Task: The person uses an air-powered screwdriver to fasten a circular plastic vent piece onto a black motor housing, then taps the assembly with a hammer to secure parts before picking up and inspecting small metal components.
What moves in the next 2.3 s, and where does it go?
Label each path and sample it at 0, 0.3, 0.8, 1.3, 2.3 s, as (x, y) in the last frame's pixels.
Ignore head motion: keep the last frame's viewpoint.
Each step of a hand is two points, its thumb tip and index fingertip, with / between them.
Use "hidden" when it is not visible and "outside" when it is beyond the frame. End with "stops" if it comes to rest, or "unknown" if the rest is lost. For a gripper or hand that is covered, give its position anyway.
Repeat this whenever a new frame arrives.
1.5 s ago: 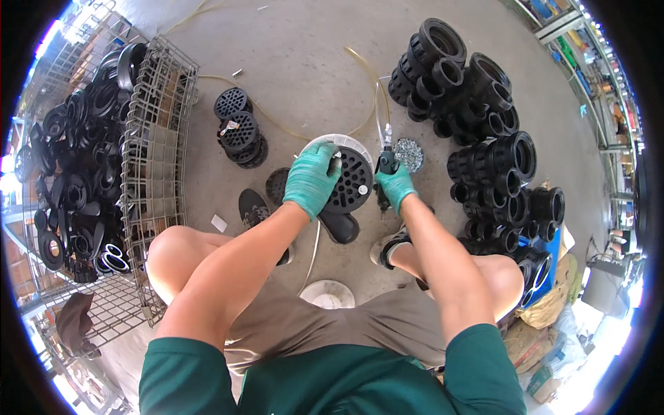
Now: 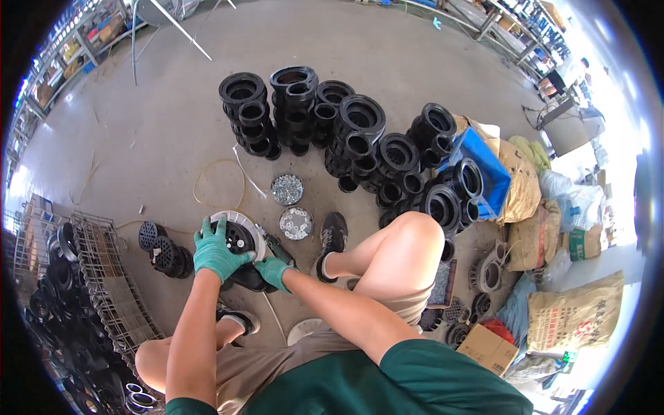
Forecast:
black motor housing with perforated vent: (240, 254) (226, 242) (300, 211) (424, 134) (402, 149)
left hand: (250, 258)/(221, 218) (211, 238)/(184, 215) (248, 266)/(244, 224) (191, 267)/(186, 241) (204, 280)/(197, 256)
right hand: (252, 265)/(256, 264) (252, 241)/(254, 221) (325, 175)/(313, 158) (431, 114)/(424, 109) (400, 185)/(395, 179)

